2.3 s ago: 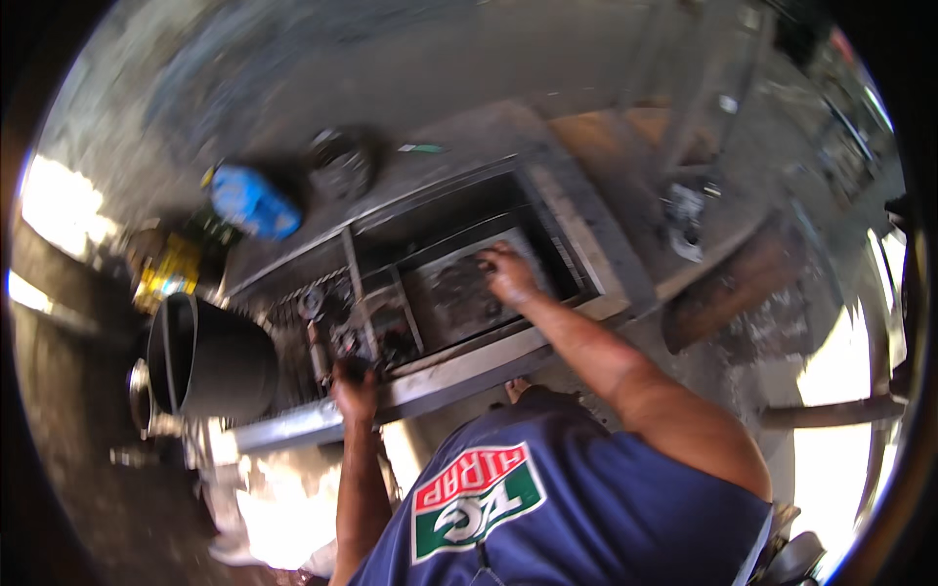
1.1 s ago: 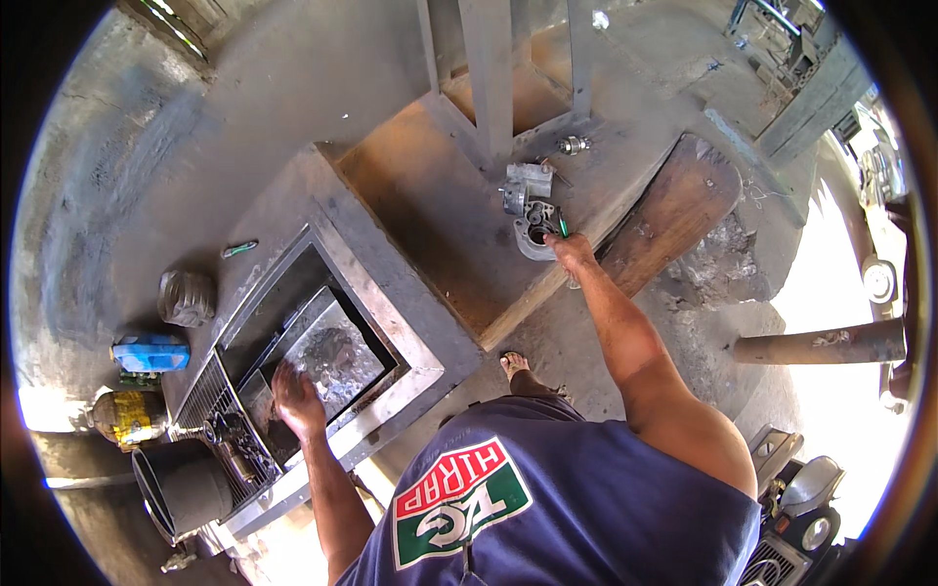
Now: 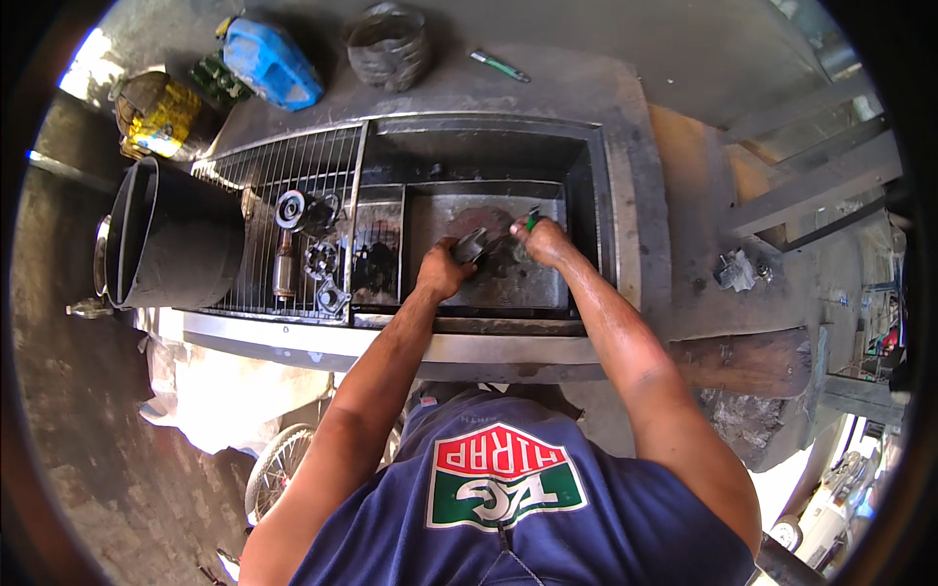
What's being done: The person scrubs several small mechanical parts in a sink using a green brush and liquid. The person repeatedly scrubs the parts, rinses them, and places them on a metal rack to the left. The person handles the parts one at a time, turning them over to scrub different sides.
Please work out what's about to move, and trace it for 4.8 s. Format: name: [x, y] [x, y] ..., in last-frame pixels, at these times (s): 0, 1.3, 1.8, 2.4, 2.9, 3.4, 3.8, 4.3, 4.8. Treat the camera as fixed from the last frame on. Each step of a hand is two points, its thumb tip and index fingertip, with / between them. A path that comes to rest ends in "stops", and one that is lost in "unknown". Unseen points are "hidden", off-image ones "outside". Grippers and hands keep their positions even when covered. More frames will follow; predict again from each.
green-handled brush: [528, 227] [515, 234] [472, 237] [478, 228] [494, 221] [471, 233] [497, 219] [493, 218] [486, 227]
right hand: [513, 227]/[519, 227] [504, 230]/[506, 221] [471, 234]/[471, 228] [472, 235]/[471, 233] [472, 222]/[481, 239] [463, 238]/[475, 233] [484, 223]/[492, 228] [470, 231]/[475, 230] [479, 227]/[487, 229]

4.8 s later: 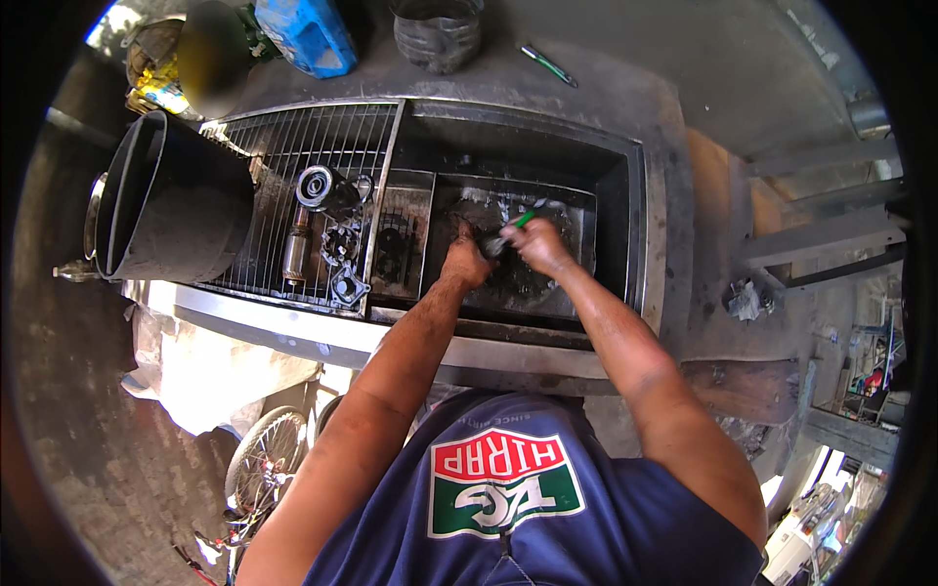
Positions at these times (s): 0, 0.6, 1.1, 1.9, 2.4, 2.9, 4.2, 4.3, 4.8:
green-handled brush: [514, 227] [515, 227] [519, 220] [530, 208] [519, 218] [496, 240] [522, 217] [506, 230] [539, 222]
left hand: [498, 264]/[467, 226] [501, 265]/[469, 227] [496, 259]/[472, 249] [498, 264]/[476, 233] [495, 258]/[469, 227] [498, 263]/[471, 233] [497, 266]/[479, 242] [497, 269]/[479, 246] [496, 269]/[471, 239]
right hand: [508, 227]/[515, 229] [509, 228]/[512, 228] [504, 219]/[510, 219] [512, 216]/[521, 216] [504, 220]/[508, 227] [491, 234]/[496, 232] [510, 218]/[515, 216] [501, 235]/[504, 233] [531, 228]/[532, 222]

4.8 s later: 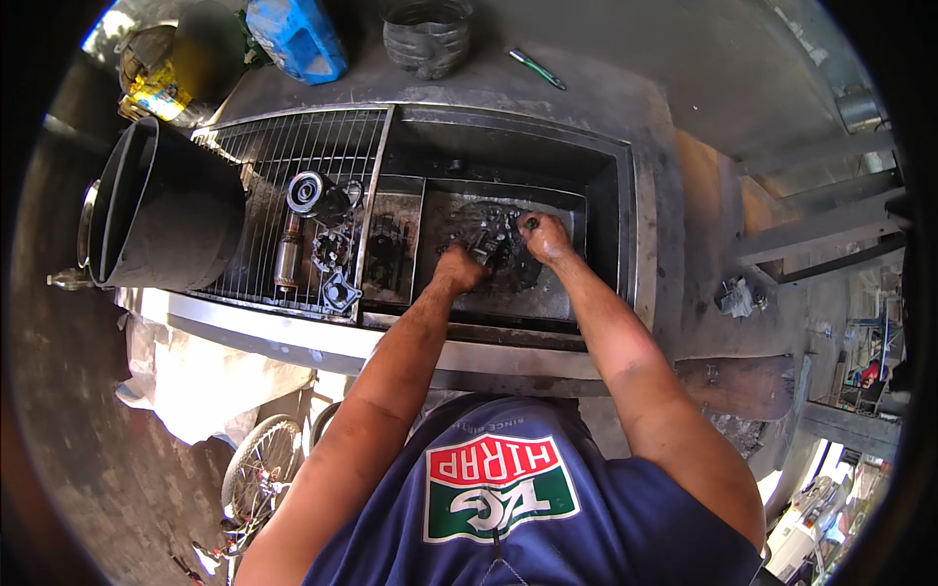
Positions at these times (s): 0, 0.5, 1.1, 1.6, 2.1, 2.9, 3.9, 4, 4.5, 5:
green-handled brush: [529, 226] [500, 216] [493, 254] [494, 241] [505, 238] [509, 234] [504, 227] [496, 240] [512, 230] [508, 246]
right hand: [521, 231]/[523, 226] [494, 222]/[495, 214] [488, 265]/[486, 257] [494, 254]/[490, 245] [495, 247]/[495, 244] [504, 241]/[501, 226] [493, 237]/[499, 229] [489, 246]/[494, 239] [505, 231]/[507, 223] [495, 257]/[492, 248]

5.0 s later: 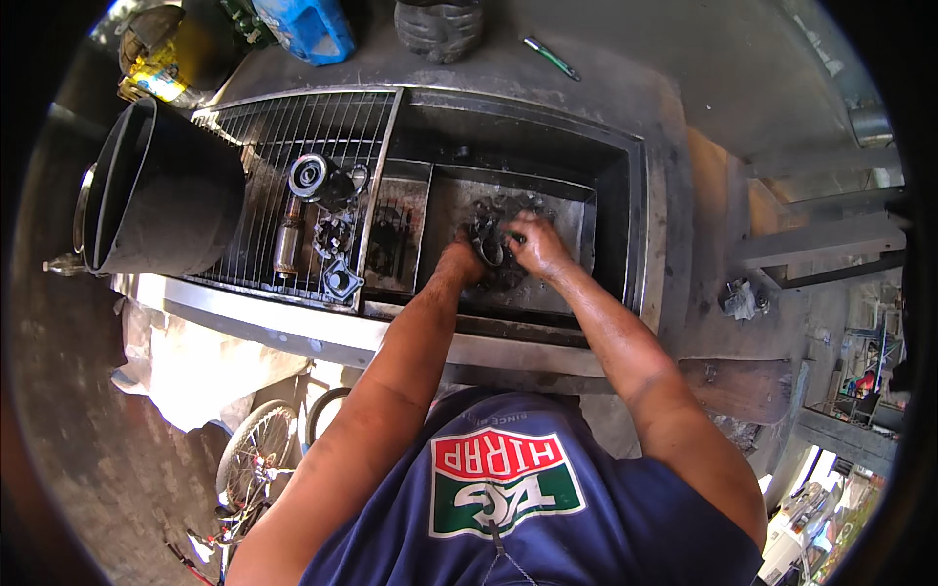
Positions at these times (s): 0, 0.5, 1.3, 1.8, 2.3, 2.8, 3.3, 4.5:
green-handled brush: [514, 237] [529, 231] [523, 237] [542, 238] [527, 234] [545, 238] [517, 240] [516, 255]
left hand: [487, 276]/[455, 229] [498, 254]/[475, 240] [497, 264]/[472, 232] [494, 250]/[461, 211] [496, 262]/[483, 208] [493, 260]/[473, 205] [495, 263]/[484, 210] [492, 263]/[479, 212]
right hand: [501, 248]/[498, 239] [513, 231]/[510, 228] [518, 245]/[516, 235] [535, 243]/[533, 236] [520, 241]/[524, 236] [535, 242]/[538, 234] [506, 235]/[517, 234] [506, 244]/[505, 234]

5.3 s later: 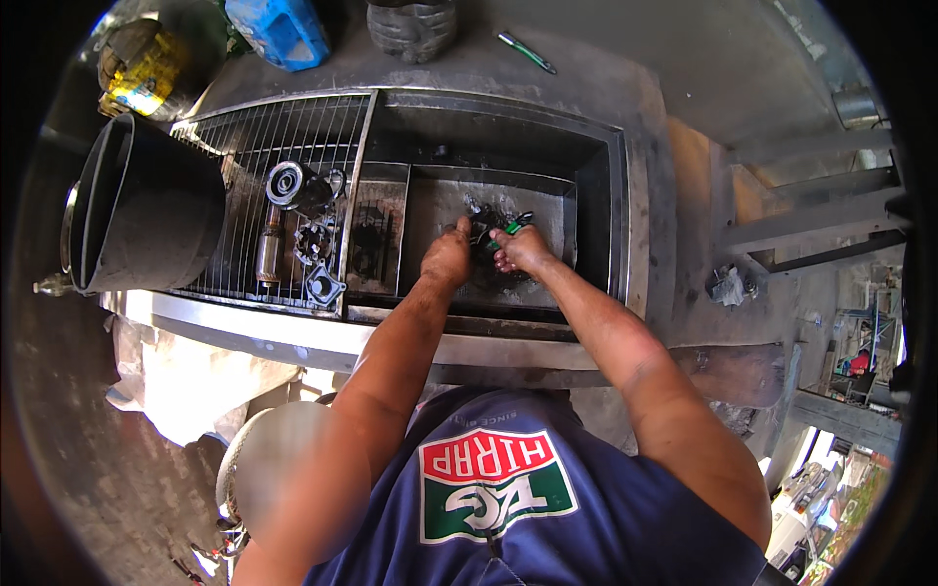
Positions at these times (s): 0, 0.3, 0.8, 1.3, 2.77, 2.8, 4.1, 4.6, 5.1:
green-handled brush: [511, 229] [519, 228] [507, 232] [510, 226] [488, 244] [488, 240] [494, 226] [492, 219] [498, 226]
cast aluminium motor housing: [481, 231] [472, 232] [480, 241] [463, 234] [458, 230] [458, 228] [460, 221] stops
left hand: [461, 257]/[461, 230] [468, 256]/[446, 210] [478, 271]/[453, 217] [458, 224]/[448, 238] [464, 228]/[439, 241] [463, 226]/[438, 239] [467, 224]/[438, 230] stops
right hand: [489, 241]/[491, 247] [513, 229]/[514, 217] [489, 245]/[497, 249] [495, 238]/[499, 233] [476, 246]/[477, 237] [476, 245]/[477, 235] [484, 231]/[483, 224] [475, 228]/[483, 223] [485, 236]/[489, 231]

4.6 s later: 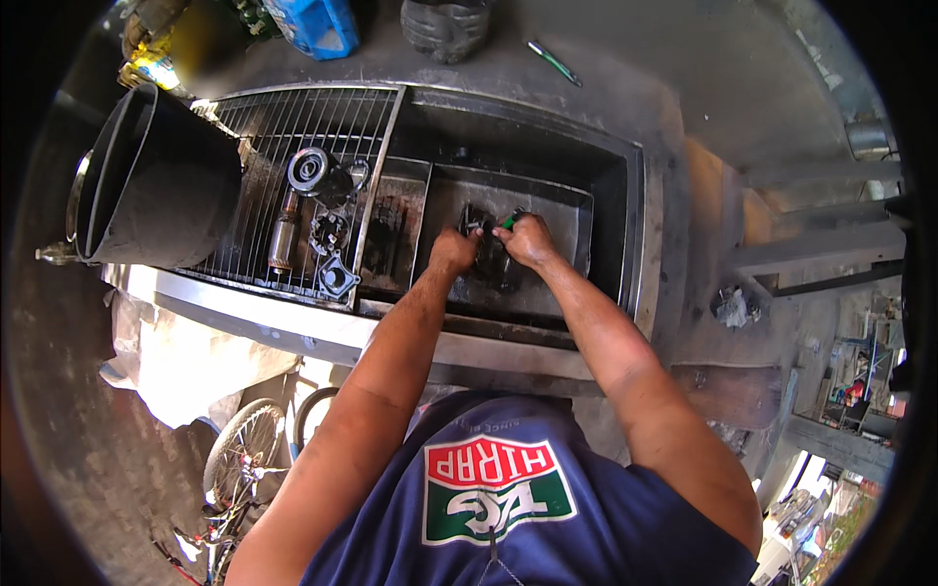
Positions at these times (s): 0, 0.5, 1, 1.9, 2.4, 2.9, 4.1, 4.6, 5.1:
green-handled brush: [507, 224] [512, 232] [503, 237] [514, 206] [515, 217] [530, 214] [543, 209] [525, 226] [521, 205]
cast aluminium motor housing: [475, 229] [480, 229] [481, 232] [487, 242] [488, 245] [483, 243] [495, 259] [500, 242] [491, 251]
left hand: [482, 229]/[455, 233] [484, 232]/[457, 230] [482, 234]/[455, 232] [492, 253]/[474, 226] [492, 255]/[476, 232] [486, 259]/[463, 243] [494, 254]/[473, 220] [503, 242]/[484, 225] [490, 259]/[470, 223]
right hand: [490, 232]/[498, 228] [499, 241]/[503, 236] [502, 240]/[497, 233] [499, 215]/[500, 208] [506, 218]/[506, 212] [514, 218]/[519, 218] [524, 211]/[530, 209] [515, 222]/[514, 212] [507, 208]/[509, 207]

